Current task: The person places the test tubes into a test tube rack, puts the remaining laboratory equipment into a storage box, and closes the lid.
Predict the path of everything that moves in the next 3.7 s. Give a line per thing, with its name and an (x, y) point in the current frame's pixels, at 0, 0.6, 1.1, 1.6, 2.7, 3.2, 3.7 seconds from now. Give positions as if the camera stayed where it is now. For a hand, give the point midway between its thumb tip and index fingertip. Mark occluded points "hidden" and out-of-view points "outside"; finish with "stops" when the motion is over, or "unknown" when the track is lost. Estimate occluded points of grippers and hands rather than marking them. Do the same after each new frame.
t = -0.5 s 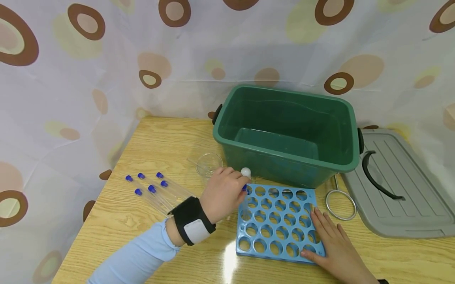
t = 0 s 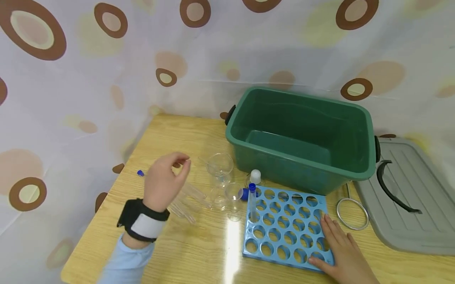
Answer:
clear test tube with blue cap: (191, 188) (187, 184) (189, 185) (187, 175) (184, 154) (195, 149) (215, 144)
left hand: (198, 160) (177, 171) (180, 172) (181, 156) (186, 134) (196, 128) (217, 121)

